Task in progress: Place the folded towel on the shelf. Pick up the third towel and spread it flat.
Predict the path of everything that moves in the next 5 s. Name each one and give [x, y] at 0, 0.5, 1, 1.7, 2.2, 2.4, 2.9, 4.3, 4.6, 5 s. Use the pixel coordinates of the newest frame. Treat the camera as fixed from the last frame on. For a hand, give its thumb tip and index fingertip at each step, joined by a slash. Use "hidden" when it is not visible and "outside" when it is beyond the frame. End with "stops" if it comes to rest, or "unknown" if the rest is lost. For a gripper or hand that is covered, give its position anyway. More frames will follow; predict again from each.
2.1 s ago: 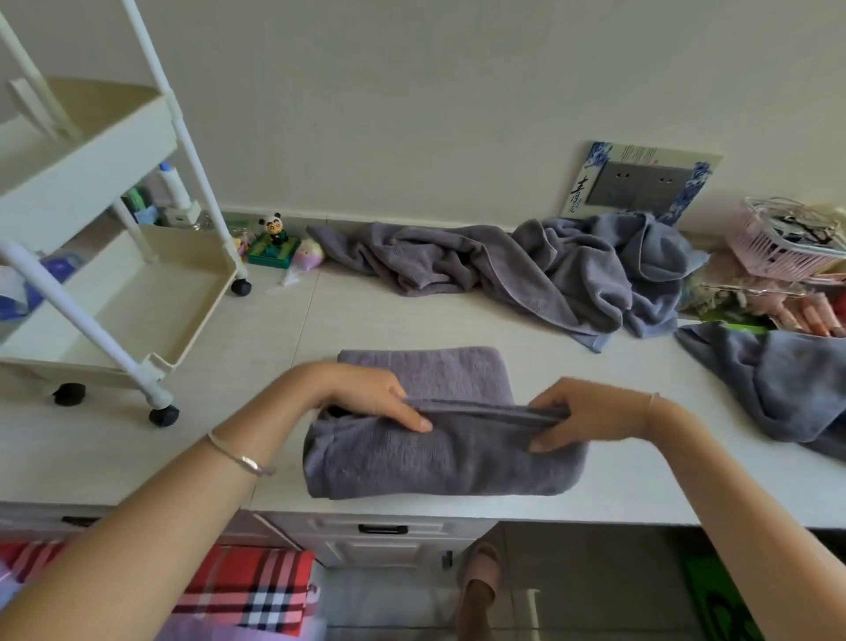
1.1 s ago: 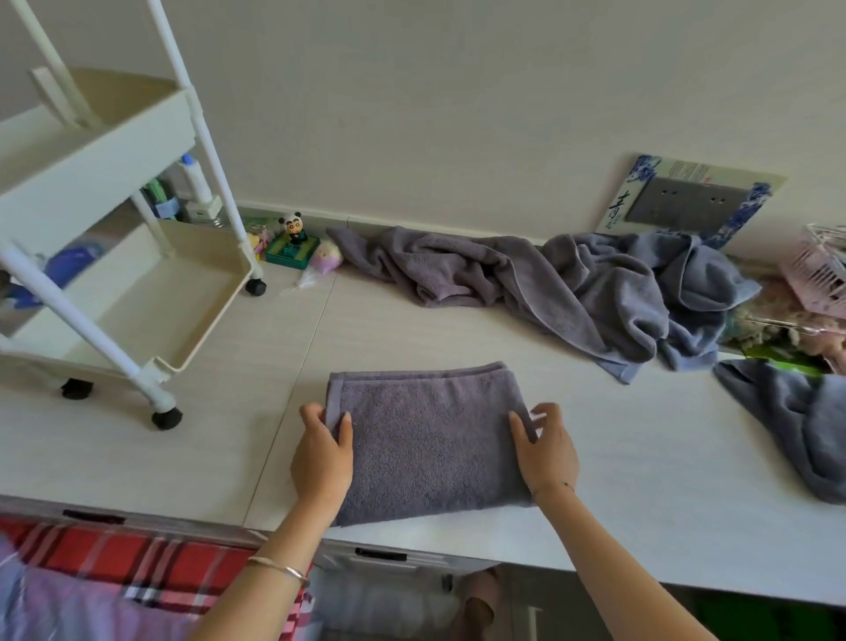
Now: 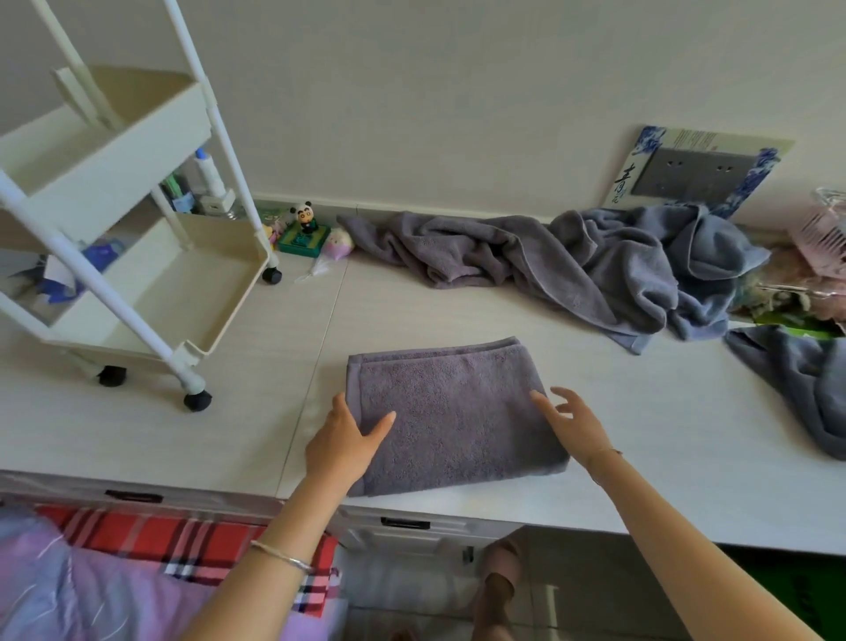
small folded gray-purple towel: [452, 416] [449, 425] [393, 127] outside outside outside outside hidden hidden hidden
left hand: [393, 409]/[340, 391] [388, 406]/[381, 401] [234, 76]/[234, 77] unknown
right hand: [531, 393]/[549, 388] [524, 406]/[520, 401] [539, 70]/[503, 122] outside outside outside outside outside outside outside

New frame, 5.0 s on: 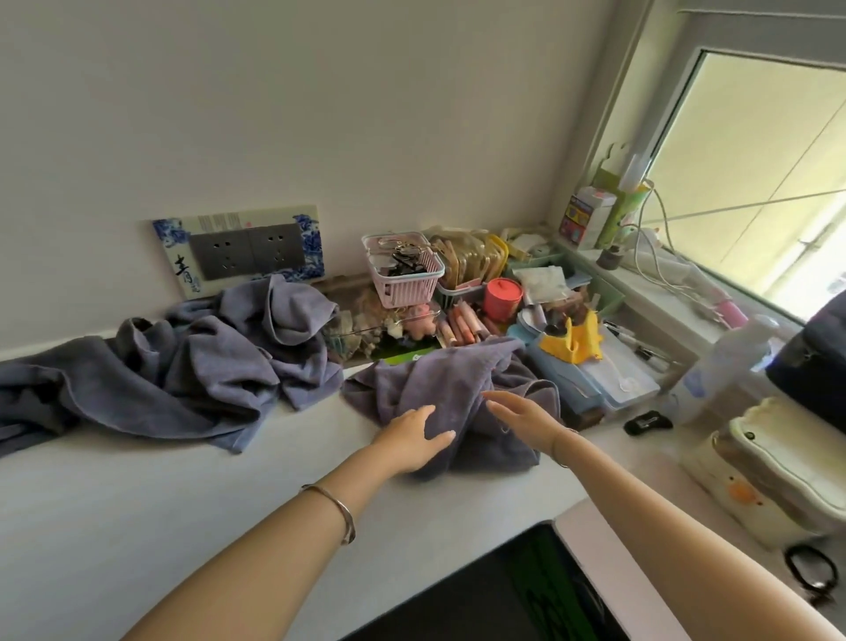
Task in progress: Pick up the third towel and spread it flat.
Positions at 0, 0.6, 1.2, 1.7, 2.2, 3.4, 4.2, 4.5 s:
long gray-purple towel: [452, 403] [458, 425] [462, 428] [373, 344] [49, 301] [208, 493] [202, 490] [202, 489]
left hand: [454, 428]/[432, 399] [489, 368]/[501, 371] [486, 291]/[461, 315] [308, 157]/[279, 217] unknown
right hand: [487, 402]/[477, 397] [519, 387]/[500, 405] [480, 381]/[480, 367] [342, 184]/[345, 194] outside [389, 359]/[399, 351] [398, 419]/[388, 431] [421, 423]/[416, 431]

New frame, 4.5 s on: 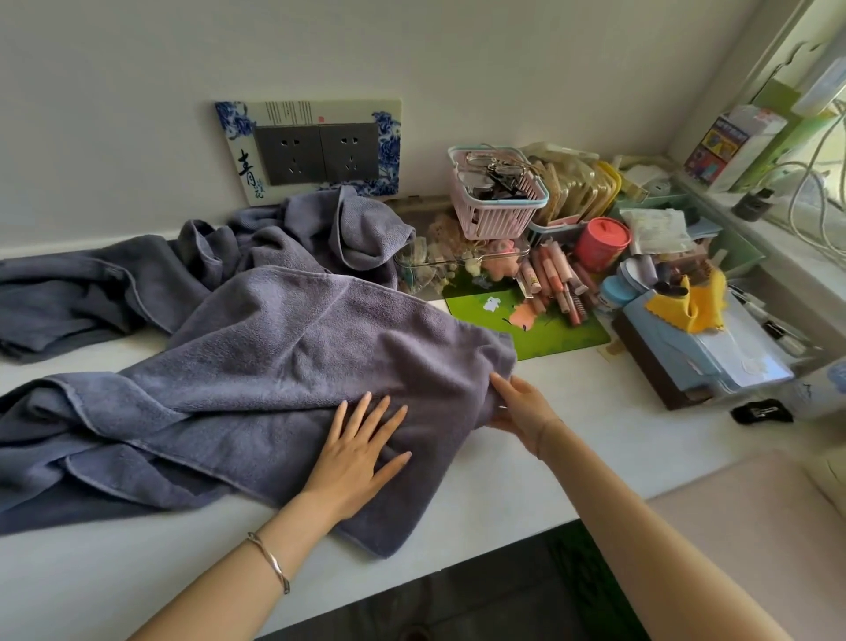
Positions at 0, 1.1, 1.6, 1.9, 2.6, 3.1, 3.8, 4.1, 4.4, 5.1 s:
long gray-purple towel: [251, 403] [320, 401] [324, 413] [335, 414] [344, 414] [296, 425] [253, 454] [127, 450] [191, 465] [125, 503]
left hand: [407, 450]/[398, 419] [476, 447]/[464, 398] [477, 403]/[463, 365] [481, 408]/[463, 366] [241, 401]/[232, 372] [23, 437]/[58, 487] [127, 427]/[150, 456] outside outside [3, 467]/outside
right hand: [490, 374]/[482, 381] [581, 412]/[577, 432] [565, 365]/[570, 380] [555, 344]/[558, 344] [328, 416]/[334, 399] [77, 450]/[113, 429] [120, 446]/[173, 485] [183, 401]/[233, 452] [147, 431]/[169, 484] [101, 475]/[89, 471]

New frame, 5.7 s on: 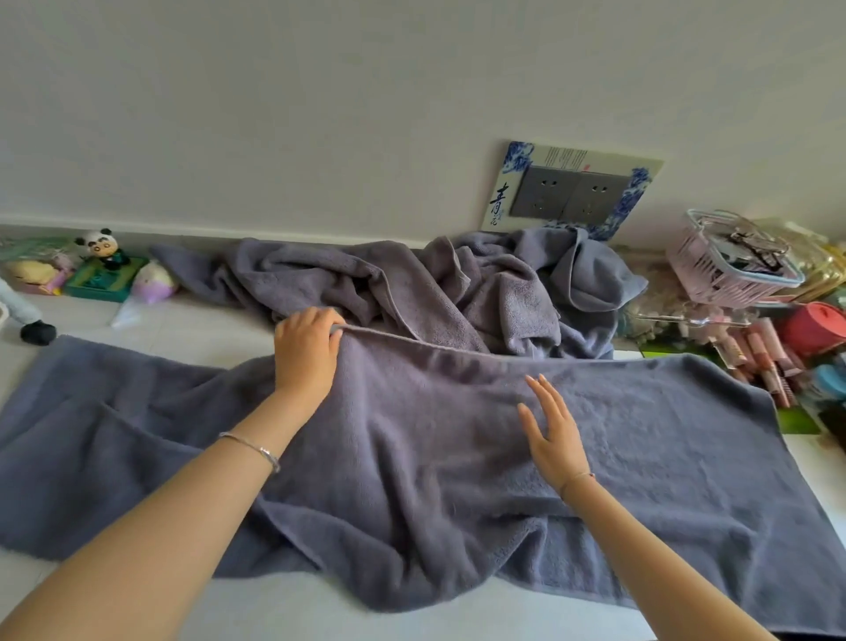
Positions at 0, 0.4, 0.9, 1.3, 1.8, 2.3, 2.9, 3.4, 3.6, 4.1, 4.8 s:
long gray-purple towel: [423, 463] [422, 456] [414, 460] [453, 468] [489, 484] [506, 495] [548, 493] [555, 491] [553, 493] [498, 489] [417, 505]
left hand: [335, 331]/[335, 328] [434, 462]/[412, 427] [550, 491]/[527, 442] [601, 545]/[553, 506] [688, 612]/[605, 485] [713, 612]/[640, 493] [677, 491]/[614, 427] [639, 483]/[583, 423] [540, 484]/[481, 428] [302, 515]/[262, 559] [159, 485]/[147, 464]
right hand: [519, 406]/[525, 378] [525, 442]/[532, 413] [640, 481]/[639, 450] [698, 499]/[700, 464] [790, 500]/[813, 501] [840, 514]/[843, 519] [830, 430]/[821, 395] [718, 464]/[716, 429] [617, 475]/[602, 438] [371, 530]/[359, 507] [287, 461]/[290, 430]

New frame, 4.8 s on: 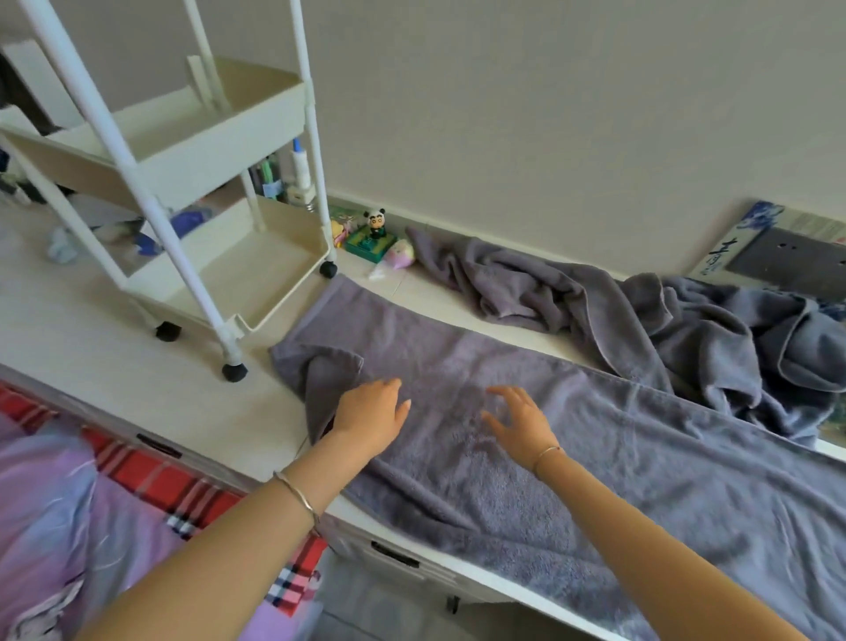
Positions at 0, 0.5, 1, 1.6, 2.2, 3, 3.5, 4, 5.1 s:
long gray-purple towel: [595, 482] [591, 470] [586, 428] [581, 439] [573, 460] [575, 477] [614, 499] [634, 511] [691, 524]
left hand: [408, 391]/[395, 375] [459, 341]/[456, 320] [464, 301]/[463, 298] [390, 365]/[368, 339] [418, 434]/[416, 409] [615, 525]/[606, 477] [818, 589]/[775, 528] outside outside
right hand: [483, 411]/[486, 391] [577, 371]/[585, 371] [609, 326]/[613, 336] [484, 393]/[487, 375] [447, 448]/[454, 413] [697, 567]/[701, 521] outside outside outside

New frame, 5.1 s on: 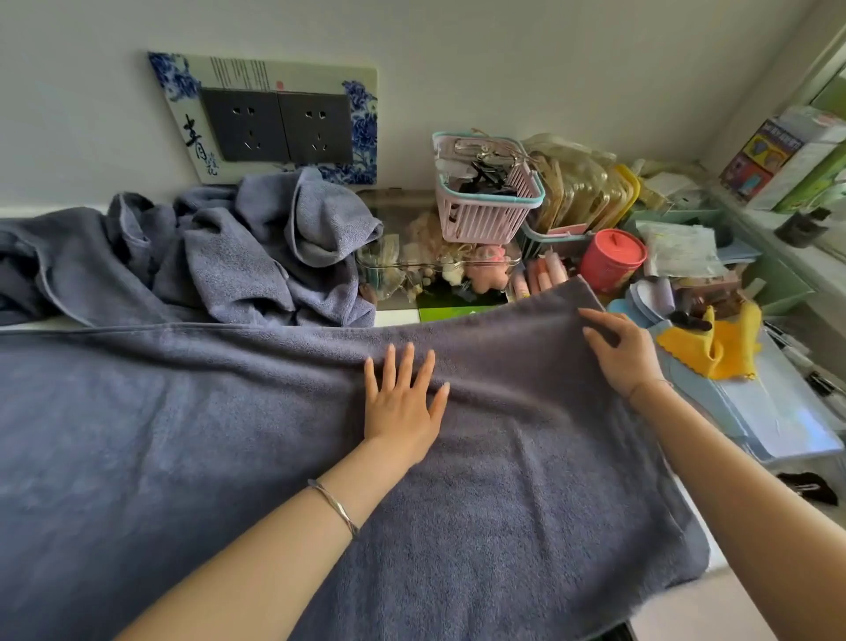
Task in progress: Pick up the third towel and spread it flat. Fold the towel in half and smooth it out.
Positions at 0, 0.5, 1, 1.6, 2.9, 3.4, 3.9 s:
long gray-purple towel: [211, 489] [223, 473] [217, 506] [35, 538] [14, 547] outside outside
left hand: [443, 381]/[430, 340] [456, 368]/[445, 328] [497, 380]/[516, 393] outside/[22, 465] [88, 593]/[92, 595] outside/[114, 633] outside
right hand: [584, 328]/[579, 311] [597, 388]/[618, 365] [549, 430]/[532, 388] [337, 426]/[348, 405] [239, 486]/[255, 478] [240, 434]/[224, 447] outside

